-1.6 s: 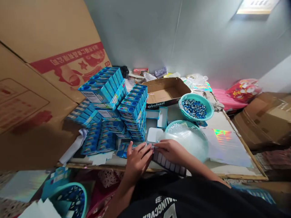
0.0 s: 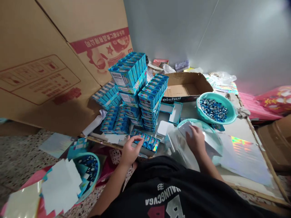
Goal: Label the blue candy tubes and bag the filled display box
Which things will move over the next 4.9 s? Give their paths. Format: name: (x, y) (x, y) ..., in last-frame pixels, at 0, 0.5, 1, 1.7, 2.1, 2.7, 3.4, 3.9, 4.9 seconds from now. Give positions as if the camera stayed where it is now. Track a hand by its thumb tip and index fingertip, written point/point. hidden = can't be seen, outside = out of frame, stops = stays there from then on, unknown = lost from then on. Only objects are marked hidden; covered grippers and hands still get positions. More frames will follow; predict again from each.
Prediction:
holographic sticker sheet with white backing: (200, 136) (201, 140) (201, 140) (201, 140) (201, 140) (201, 140) (199, 137) (194, 141) (143, 137)
small holographic label: (138, 141) (145, 139) (145, 140) (149, 140) (149, 142) (149, 147) (152, 144) (152, 144) hidden
left hand: (142, 140)/(141, 141) (142, 141)/(144, 135) (147, 142)/(146, 138) (147, 142)/(147, 145) (149, 144)/(149, 148) (149, 148)/(148, 151) (144, 153)/(143, 156) (140, 149)/(136, 157) (153, 145)/(151, 136)
right hand: (186, 133)/(186, 127) (144, 142)/(145, 141) (149, 137)/(148, 140) (149, 134)/(151, 137) (148, 138)/(150, 141) (150, 142)/(150, 142) (168, 134)/(165, 130) (199, 133)/(199, 131) (157, 142)/(153, 139)

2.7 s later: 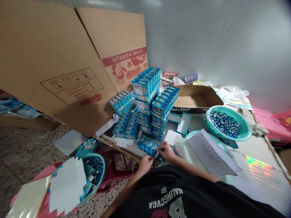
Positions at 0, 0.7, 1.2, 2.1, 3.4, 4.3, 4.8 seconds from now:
holographic sticker sheet with white backing: (212, 154) (210, 150) (205, 155) (153, 143) (169, 150) (178, 159) (188, 144)
left hand: (156, 156)/(155, 160) (151, 161)/(149, 164) (148, 156)/(143, 163) (163, 152)/(160, 143) (155, 143)/(161, 140) (163, 146)/(169, 142) (154, 135)/(153, 134)
right hand: (158, 150)/(158, 150) (177, 143)/(174, 139) (210, 146)/(210, 144) (167, 149)/(164, 146) (176, 144)/(171, 145) (185, 144)/(181, 146) (204, 139)/(200, 139)

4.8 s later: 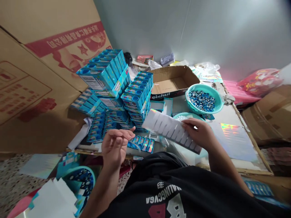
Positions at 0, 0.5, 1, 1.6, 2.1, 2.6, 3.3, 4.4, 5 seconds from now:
holographic sticker sheet with white backing: (172, 130) (183, 127) (191, 129) stops
small holographic label: (129, 136) (134, 141) (136, 143) (140, 143) (141, 146) (140, 147) (145, 144) (146, 145) (144, 147)
left hand: (123, 140)/(124, 137) (126, 136)/(134, 137) (131, 141)/(135, 135) (141, 147)/(140, 146) (139, 148)/(138, 149) (139, 150)/(136, 149) (138, 151)/(137, 153) (146, 148)/(144, 149) (142, 153)/(142, 154)
right hand: (184, 125)/(180, 125) (186, 125)/(184, 121) (139, 147)/(138, 148) (140, 141)/(140, 142) (141, 141)/(141, 141) (141, 142)/(143, 141) (145, 136)/(146, 135) (150, 145)/(148, 146) (150, 146)/(148, 145)

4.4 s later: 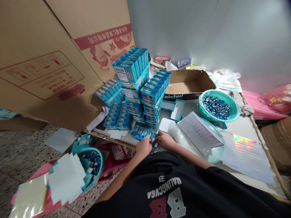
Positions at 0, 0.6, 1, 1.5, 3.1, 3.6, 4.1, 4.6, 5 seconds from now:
holographic sticker sheet with white backing: (200, 133) (200, 133) (200, 133) (200, 133) (169, 126) (177, 146) (179, 142) (188, 141) (193, 129)
small holographic label: hidden hidden hidden hidden hidden hidden hidden (172, 141) (138, 134)
left hand: (153, 142)/(150, 143) (148, 146)/(148, 147) (136, 150)/(136, 148) (138, 145)/(137, 146) (133, 125)/(141, 110) (169, 131)/(171, 126) (166, 138)/(171, 134) (165, 139)/(166, 139) (135, 129)/(133, 122)
right hand: (157, 140)/(155, 141) (157, 141)/(155, 140) (157, 141)/(155, 141) (174, 136)/(168, 135) (184, 130)/(177, 122) (176, 136)/(172, 133) (177, 136)/(171, 134) (191, 127)/(186, 124) (184, 126)/(183, 119)

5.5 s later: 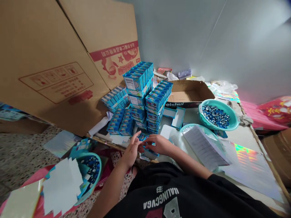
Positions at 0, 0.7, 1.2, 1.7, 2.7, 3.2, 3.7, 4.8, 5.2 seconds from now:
holographic sticker sheet with white backing: (205, 147) (205, 147) (205, 147) (205, 147) (205, 143) (187, 147) (151, 139) (207, 151) (191, 131)
small holographic label: (142, 143) (149, 140) (151, 141) (153, 148) (158, 148) (158, 148) hidden hidden hidden
left hand: (137, 137)/(140, 132) (149, 142)/(151, 143) (149, 146)/(153, 146) (154, 149)/(154, 154) (141, 161)/(139, 173) (149, 152)/(147, 156) (157, 148)/(159, 141) (165, 131)/(157, 114) (157, 122)/(151, 119)
right hand: (146, 147)/(142, 145) (148, 136)/(149, 136) (156, 132)/(153, 135) (154, 140)/(156, 141) (188, 133)/(191, 127) (194, 139)/(191, 137) (153, 155)/(148, 140) (205, 148)/(193, 147) (218, 125)/(191, 118)

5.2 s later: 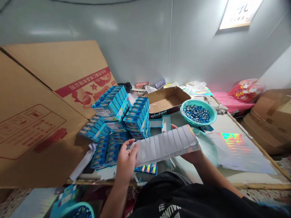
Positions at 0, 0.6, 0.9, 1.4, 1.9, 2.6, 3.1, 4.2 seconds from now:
holographic sticker sheet with white backing: (165, 146) (169, 149) (158, 146) (159, 146) (158, 145) (159, 143) (157, 155) (66, 167)
left hand: (138, 143)/(134, 140) (155, 161)/(152, 149) (138, 146)/(140, 150) (135, 148)/(130, 143) (138, 151)/(135, 149) (145, 153)/(142, 145) (153, 148)/(153, 145) (61, 174)/(57, 173)
right hand: (191, 128)/(169, 127) (180, 133)/(179, 132) (175, 137)/(176, 132) (182, 133)/(181, 136) (181, 133)/(180, 126) (181, 125)/(173, 121) (153, 169)/(150, 143) (137, 166)/(136, 167)

